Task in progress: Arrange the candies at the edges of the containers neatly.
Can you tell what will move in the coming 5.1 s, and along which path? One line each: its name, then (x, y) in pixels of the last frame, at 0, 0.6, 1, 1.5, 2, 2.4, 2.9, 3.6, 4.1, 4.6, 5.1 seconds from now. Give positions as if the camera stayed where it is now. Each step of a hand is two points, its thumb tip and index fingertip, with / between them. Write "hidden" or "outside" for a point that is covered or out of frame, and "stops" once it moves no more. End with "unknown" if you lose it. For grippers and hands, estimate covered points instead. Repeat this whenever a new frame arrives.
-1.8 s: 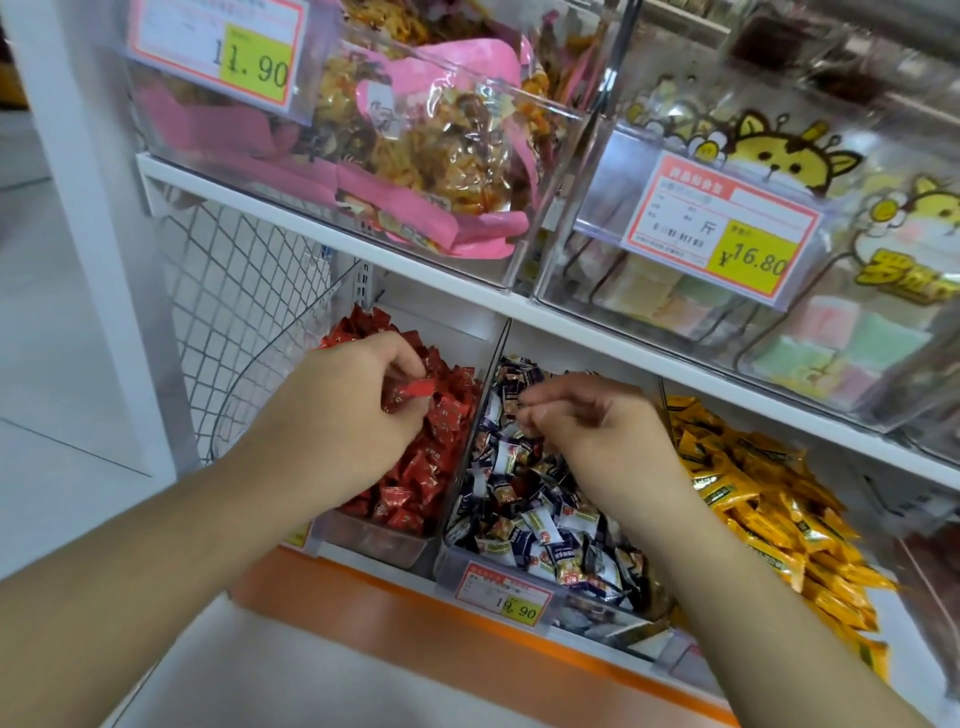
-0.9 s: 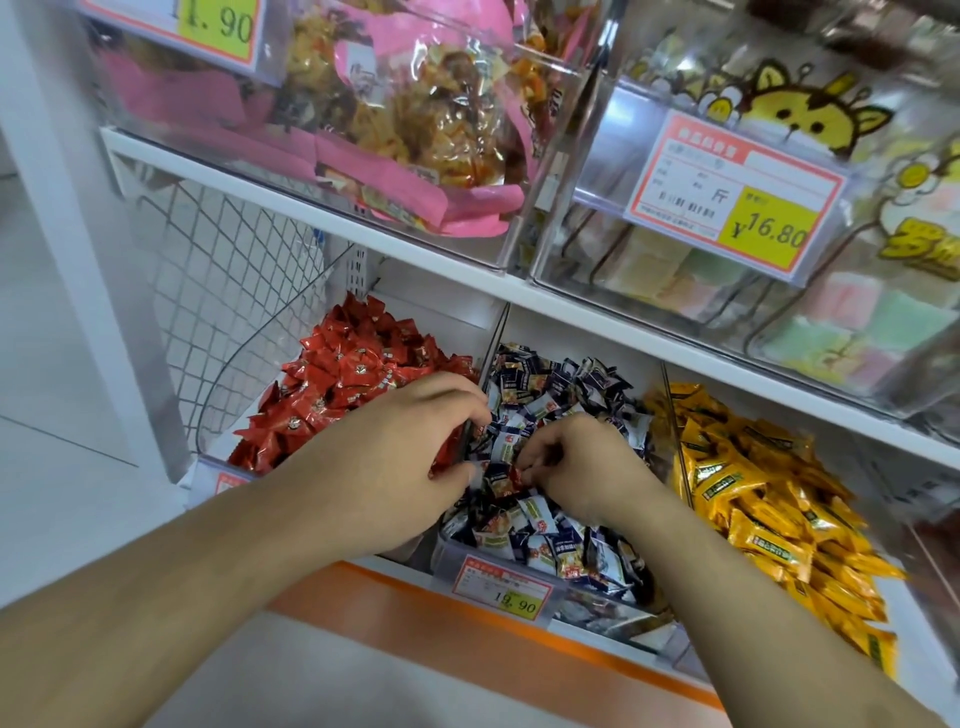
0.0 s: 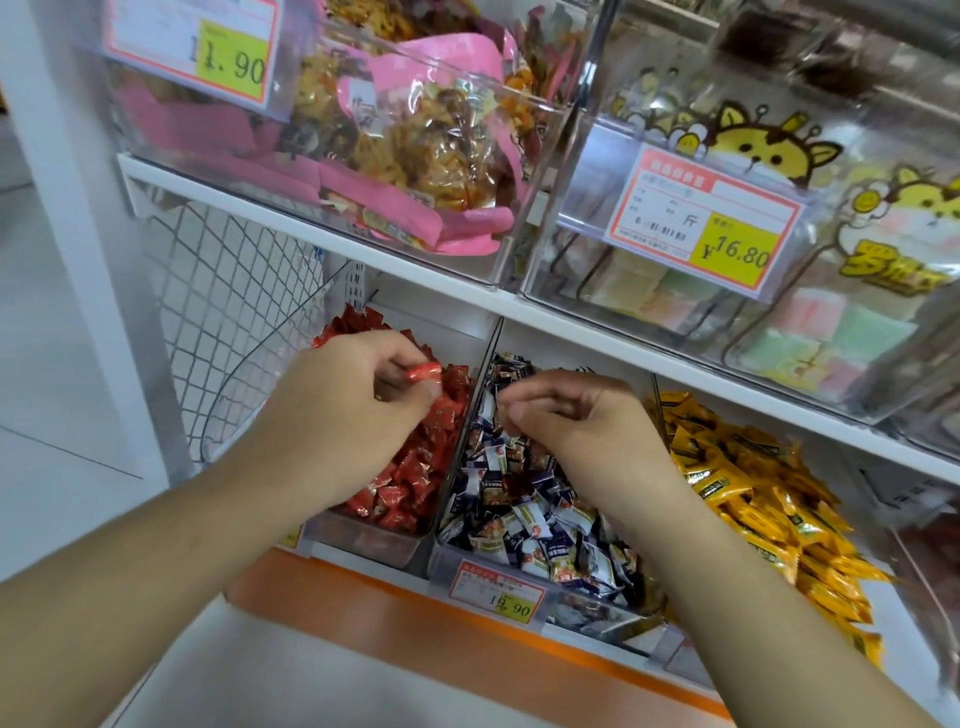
red wrapped candy: hidden (512, 489) (486, 414) hidden hidden hidden hidden hidden hidden hidden hidden
left hand: (440, 383)/(442, 375) (465, 437)/(480, 396) (495, 431)/(493, 381) (470, 432)/(484, 373) (475, 453)/(489, 390) (476, 453)/(490, 390) (476, 452)/(489, 392) (420, 397)/(417, 346) (482, 456)/(494, 396) stops
right hand: (515, 410)/(502, 402) (534, 475)/(518, 485) (519, 410)/(516, 410) (515, 476)/(492, 476) (515, 486)/(492, 433) (532, 473)/(499, 454) (548, 432)/(531, 423) (531, 443)/(512, 438) (532, 481)/(520, 452) (546, 466)/(538, 437) (541, 467)/(535, 440)

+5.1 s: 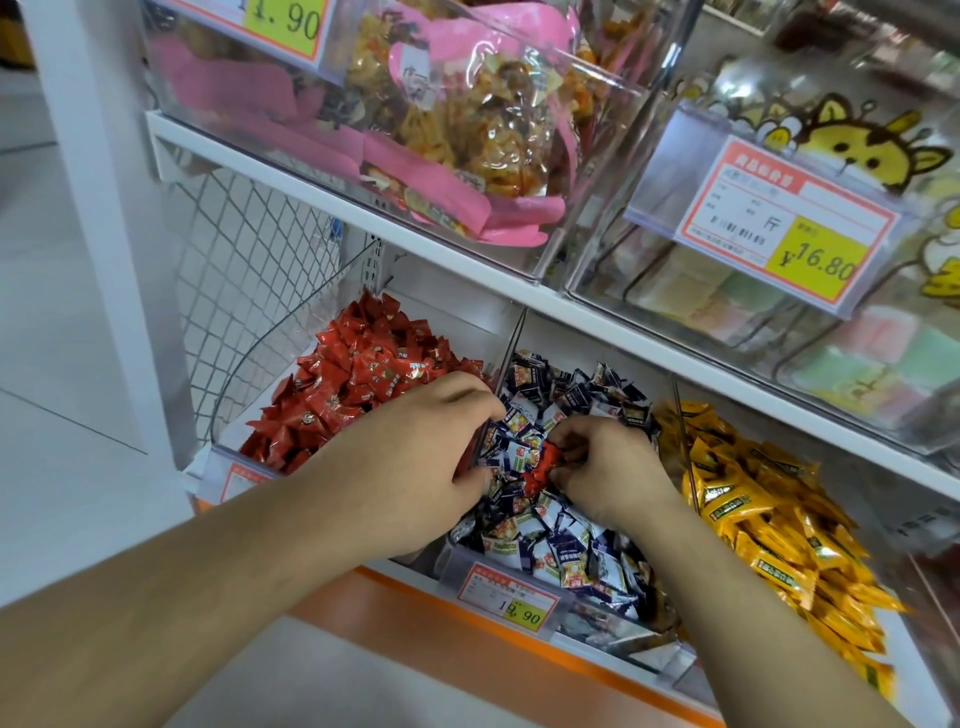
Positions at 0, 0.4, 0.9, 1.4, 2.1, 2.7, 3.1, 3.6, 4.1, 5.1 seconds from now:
red wrapped candy: (542, 468) (539, 468) (540, 478) (505, 392) hidden hidden hidden hidden hidden hidden
red wrapped candy: hidden hidden hidden hidden (533, 483) (531, 486) (520, 415) hidden hidden hidden
left hand: (505, 457)/(521, 395) (506, 459)/(521, 396) (505, 458)/(520, 396) (502, 401)/(504, 383) (500, 450)/(516, 388) (501, 447)/(517, 388) (541, 437)/(541, 378) (515, 454)/(528, 384) (513, 467)/(529, 404) (505, 465)/(528, 410)
right hand: (554, 470)/(550, 442) (558, 468)/(544, 438) (565, 466)/(560, 468) (536, 401)/(533, 383) (562, 482)/(543, 472) (566, 468)/(545, 471) (541, 404)/(541, 389) (554, 493)/(539, 477) (535, 511)/(544, 499) (571, 484)/(538, 473)

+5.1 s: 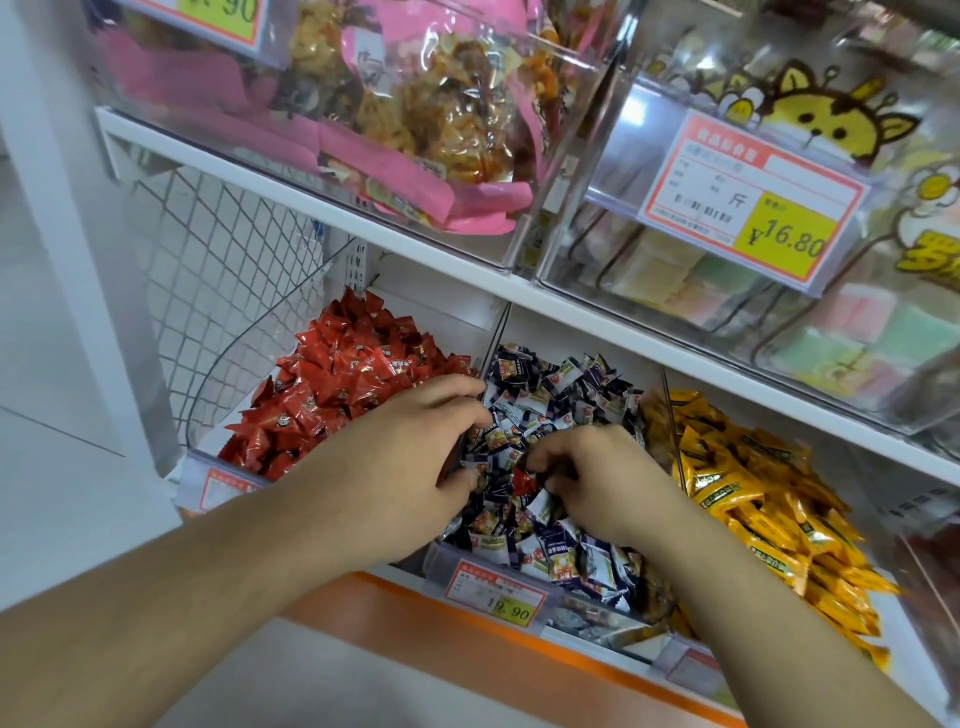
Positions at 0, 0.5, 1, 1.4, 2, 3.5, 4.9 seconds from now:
red wrapped candy: (525, 482) (524, 485) (537, 465) (489, 390) hidden hidden hidden
left hand: (488, 460)/(510, 404) (489, 459)/(510, 407) (490, 460)/(509, 406) (493, 402)/(495, 385) (489, 467)/(524, 409) (488, 480)/(509, 441) (487, 463)/(518, 423)
right hand: (560, 477)/(527, 467) (558, 478)/(511, 474) (562, 446)/(551, 454) (527, 390)/(514, 378) (535, 494)/(515, 459) (537, 481)/(519, 487) (540, 501)/(505, 479)

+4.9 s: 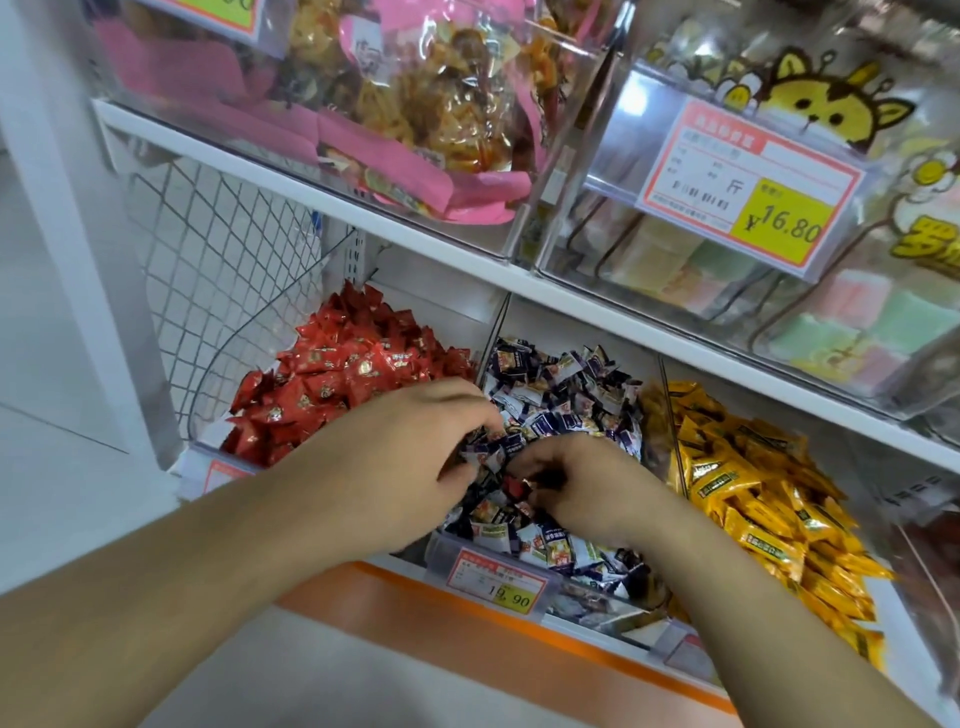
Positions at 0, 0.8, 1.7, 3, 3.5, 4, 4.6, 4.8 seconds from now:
red wrapped candy: (514, 486) (514, 486) hidden (519, 481) (525, 455) (533, 422) hidden hidden
left hand: (487, 453)/(518, 413) (480, 458)/(507, 427) (490, 453)/(506, 410) (487, 452)/(503, 417) (483, 453)/(498, 423) (504, 454)/(508, 400) (495, 453)/(519, 391) (490, 475)/(523, 406)
right hand: (540, 491)/(505, 469) (544, 470)/(518, 479) (534, 487)/(504, 468) (553, 471)/(512, 466) (540, 475)/(514, 475) (550, 412)/(547, 397) (523, 503)/(489, 487) (526, 502)/(492, 469)

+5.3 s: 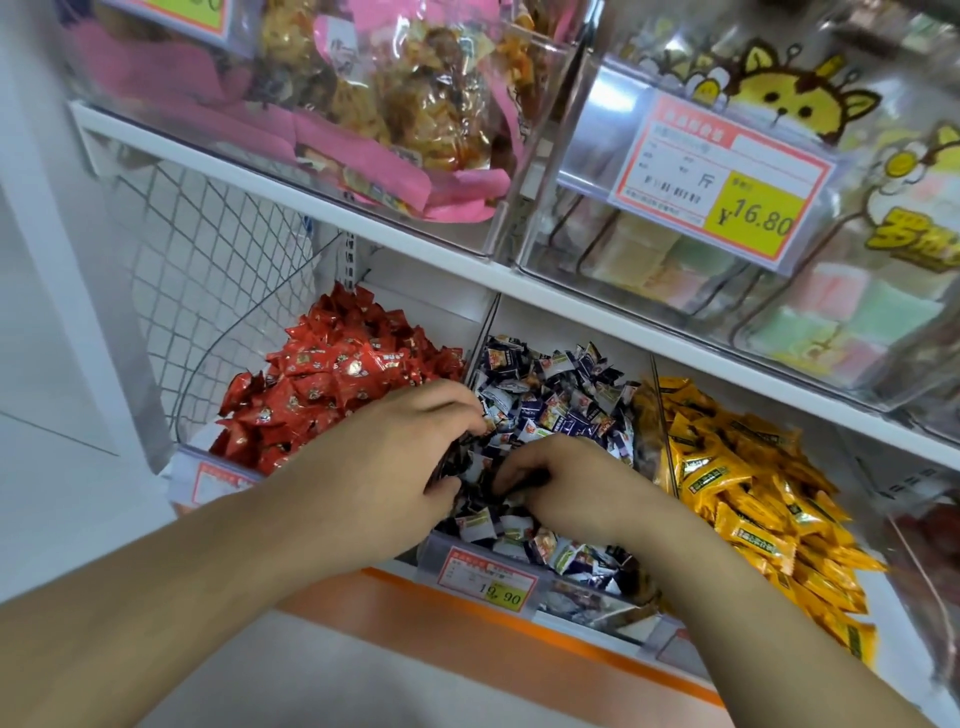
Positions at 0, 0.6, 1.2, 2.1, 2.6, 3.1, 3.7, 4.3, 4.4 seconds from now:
red wrapped candy: hidden hidden hidden hidden (512, 483) (517, 489) (521, 489) (525, 481) (530, 474)
left hand: (469, 470)/(502, 419) (469, 470)/(494, 427) (466, 471)/(489, 436) (441, 409)/(461, 357) (452, 465)/(501, 424) (460, 468)/(504, 428) (459, 465)/(502, 430) (465, 465)/(506, 423) (469, 463)/(506, 423)
right hand: (537, 495)/(495, 495) (512, 484)/(484, 489) (522, 488)/(501, 501) (534, 477)/(498, 487) (549, 487)/(505, 472) (552, 484)/(513, 483) (559, 483)/(516, 485) (574, 467)/(535, 468) (573, 463)/(542, 461)

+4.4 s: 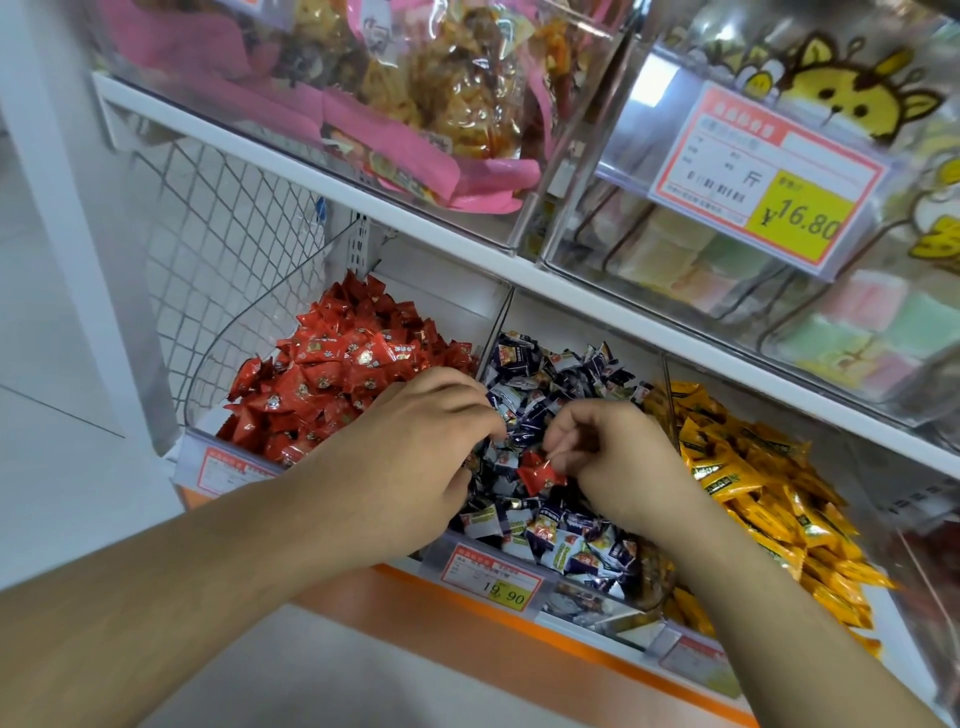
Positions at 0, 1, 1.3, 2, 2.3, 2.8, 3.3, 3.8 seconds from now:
left hand: (479, 459)/(518, 420) (488, 417)/(510, 369) (603, 533)/(622, 480) (588, 513)/(605, 489) (550, 462)/(563, 425) (595, 538)/(599, 512) (542, 475)/(569, 463) (562, 535)/(562, 529)
right hand: (582, 464)/(551, 460) (626, 423)/(604, 398) (648, 484)/(637, 430) (667, 504)/(659, 476) stops

